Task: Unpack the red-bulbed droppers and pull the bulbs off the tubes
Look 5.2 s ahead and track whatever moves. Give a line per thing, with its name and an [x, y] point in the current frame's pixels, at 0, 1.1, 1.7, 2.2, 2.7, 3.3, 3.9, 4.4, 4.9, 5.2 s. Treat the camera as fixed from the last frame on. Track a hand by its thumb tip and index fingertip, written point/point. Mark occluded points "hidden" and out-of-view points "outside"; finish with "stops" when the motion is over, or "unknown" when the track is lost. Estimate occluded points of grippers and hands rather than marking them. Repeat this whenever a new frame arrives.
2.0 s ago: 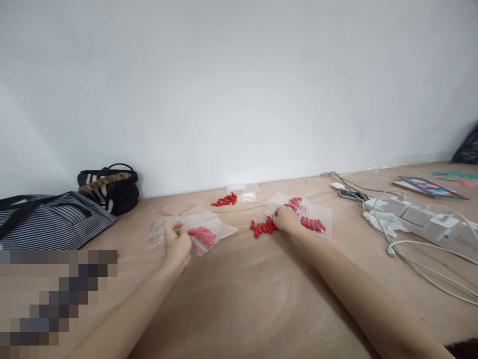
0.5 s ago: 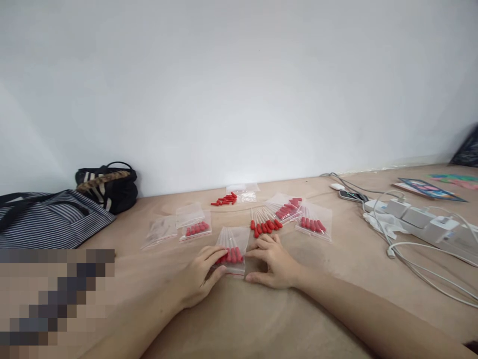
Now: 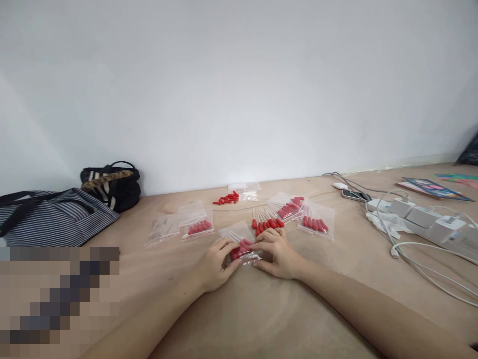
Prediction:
clear zip bag: [239, 245] [240, 238] [228, 259] [232, 263] [229, 266] [231, 268] [231, 269] [233, 263] [232, 263] [231, 267]
left hand: [240, 260]/[243, 250] [242, 259]/[243, 261] [251, 254]/[248, 264] [243, 245]/[251, 246] [247, 250]/[248, 252] [247, 252]/[246, 258] [238, 256]/[243, 235] [238, 275]/[240, 245] [237, 276]/[240, 247] [232, 282]/[238, 254]
right hand: [254, 265]/[249, 250] [254, 240]/[259, 254] [255, 240]/[261, 246] [254, 250]/[255, 256] [260, 253]/[253, 250] [250, 256]/[251, 261] [257, 253]/[257, 259] [253, 270]/[248, 261] [243, 273]/[242, 257] [243, 276]/[244, 257]

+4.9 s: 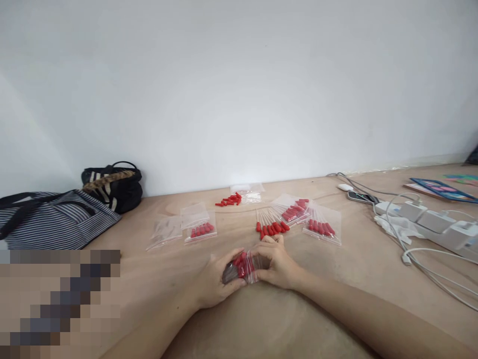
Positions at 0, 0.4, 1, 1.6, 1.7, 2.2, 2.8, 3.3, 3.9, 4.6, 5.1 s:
clear zip bag: [236, 267] [235, 271] [235, 273] [236, 276] [236, 276] [236, 276] [239, 277] [240, 277] [229, 267] stops
bunch of red-bulbed droppers: [244, 270] [243, 274] [243, 277] [245, 281] [247, 280] [254, 274] [264, 272] [275, 264] [284, 255] [260, 227] [254, 231]
left hand: [242, 282]/[244, 251] [237, 288]/[242, 258] [237, 294]/[241, 257] [240, 299]/[242, 255] [239, 299]/[241, 255] [239, 298]/[242, 255] [239, 299]/[242, 256] [240, 298]/[243, 256] [227, 286]/[230, 249] stops
right hand: [247, 279]/[246, 262] [248, 281]/[249, 262] [244, 291]/[246, 267] [246, 298]/[252, 281] [246, 296]/[254, 284] [246, 294]/[252, 273] [259, 287]/[258, 275] [273, 274]/[272, 273] [283, 270]/[286, 264] [253, 227]/[257, 237] [252, 224]/[251, 222]

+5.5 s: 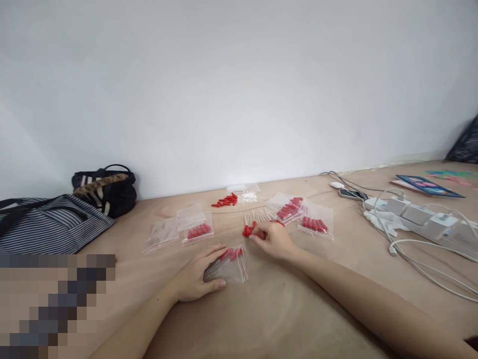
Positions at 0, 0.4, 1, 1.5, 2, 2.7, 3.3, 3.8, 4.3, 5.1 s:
clear zip bag: [228, 266] [233, 271] [231, 272] [230, 273] [233, 277] [234, 280] [229, 278] [224, 280] [192, 259] [160, 240]
bunch of red-bulbed droppers: [234, 254] [241, 261] [240, 265] [241, 269] [251, 273] [276, 259] [268, 227] [258, 228] [261, 228] hidden
left hand: [225, 284]/[228, 249] [232, 282]/[237, 253] [233, 286]/[236, 254] [233, 292]/[237, 253] [233, 298]/[237, 252] [233, 297]/[238, 250] [221, 269]/[208, 259] [209, 280]/[206, 256] [183, 238]/[177, 223] [197, 238]/[200, 241]
right hand: [253, 236]/[253, 239] [247, 267]/[246, 259] [245, 274]/[236, 263] [242, 283]/[239, 267] [251, 291]/[253, 274] [275, 271]/[278, 263] [264, 221]/[270, 230] [249, 219]/[260, 227] [260, 235]/[270, 245] [261, 242]/[268, 251]

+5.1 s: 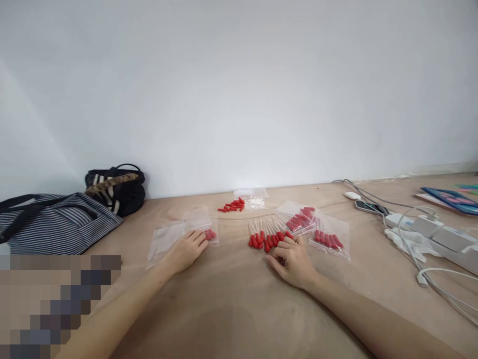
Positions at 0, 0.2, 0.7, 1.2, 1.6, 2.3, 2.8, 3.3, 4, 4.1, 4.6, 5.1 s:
clear zip bag: [202, 231] [207, 232] [239, 254] [235, 255] [234, 255] [234, 253] [235, 253] [235, 256] [232, 273] stops
bunch of red-bulbed droppers: hidden hidden [238, 262] [239, 267] [240, 269] hidden hidden [240, 269] [242, 280] stops
left hand: [202, 245]/[206, 247] [209, 243]/[215, 242] [236, 253]/[240, 256] [245, 274]/[245, 273] [248, 272]/[248, 275] [245, 268]/[246, 278] [245, 274]/[255, 268] [242, 274]/[246, 259] [238, 285]/[247, 263] [237, 285]/[246, 263] [237, 284]/[246, 262] [238, 284]/[246, 266]
right hand: [269, 255]/[277, 265] [269, 255]/[277, 264] [264, 266]/[264, 262] [259, 266]/[255, 268] [259, 265]/[255, 268] [253, 270]/[254, 275] [253, 270]/[258, 278] [252, 273]/[255, 279] [250, 278]/[250, 277] [249, 278]/[250, 277] [246, 292]/[247, 280] [243, 293]/[248, 277]

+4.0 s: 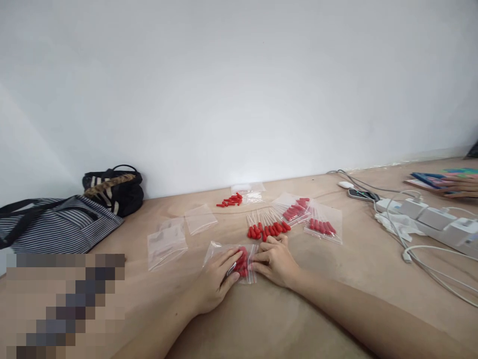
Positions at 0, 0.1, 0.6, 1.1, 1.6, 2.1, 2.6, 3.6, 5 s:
clear zip bag: [232, 262] [232, 262] [233, 265] [232, 265] [232, 265] [234, 266] [236, 265] [242, 263] [235, 260]
bunch of red-bulbed droppers: [241, 268] [241, 268] [239, 268] [239, 268] [239, 268] [240, 269] [246, 268] [263, 267] [291, 226]
left hand: [238, 273]/[246, 252] [237, 273]/[245, 253] [237, 271]/[244, 252] [237, 272]/[245, 256] [237, 272]/[244, 255] [238, 273]/[245, 257] [235, 274]/[243, 258] [232, 273]/[241, 260] [225, 269]/[235, 256]
right hand: [249, 266]/[249, 265] [248, 266]/[249, 266] [246, 279]/[246, 268] [243, 279]/[247, 265] [243, 284]/[249, 267] [241, 279]/[248, 270] [253, 273]/[254, 265] [264, 284]/[261, 263] [291, 233]/[298, 232]

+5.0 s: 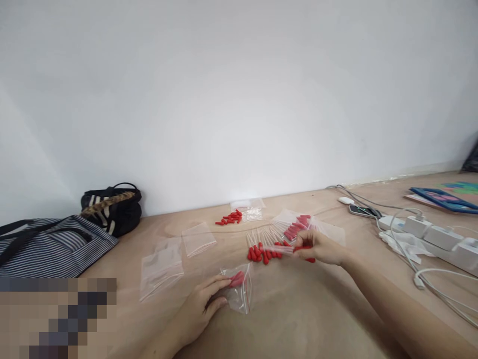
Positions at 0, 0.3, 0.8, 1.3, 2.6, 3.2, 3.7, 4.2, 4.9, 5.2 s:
clear zip bag: [235, 287] [236, 285] [237, 286] [244, 295] [240, 294] [227, 291] [215, 290] [211, 287] [169, 258] [173, 255]
bunch of red-bulbed droppers: [294, 247] [275, 244] [271, 250] [273, 250] hidden hidden hidden hidden hidden hidden
red-bulbed dropper: [238, 277] [237, 276] [238, 275] [247, 284] [257, 294] [286, 278] [301, 263] [291, 244] hidden hidden
red-bulbed dropper: [237, 282] [237, 282] [238, 282] [248, 293] [251, 300] [283, 286] [283, 269] [283, 269] [284, 273] [283, 251]
left hand: [224, 298]/[235, 283] [224, 296]/[235, 282] [226, 296]/[236, 281] [235, 306]/[244, 289] [234, 311]/[242, 285] [214, 305]/[224, 286] [201, 293]/[199, 274] [198, 284]/[196, 274] [154, 248]/[153, 243] [169, 240]/[171, 239]
right hand: [294, 256]/[301, 255] [275, 245]/[275, 247] [265, 245]/[269, 249] [261, 298]/[257, 290] [253, 316]/[257, 300] [287, 294]/[284, 285] [303, 265]/[304, 266] [284, 241]/[286, 247] [283, 272]/[284, 274] [282, 244]/[285, 253]

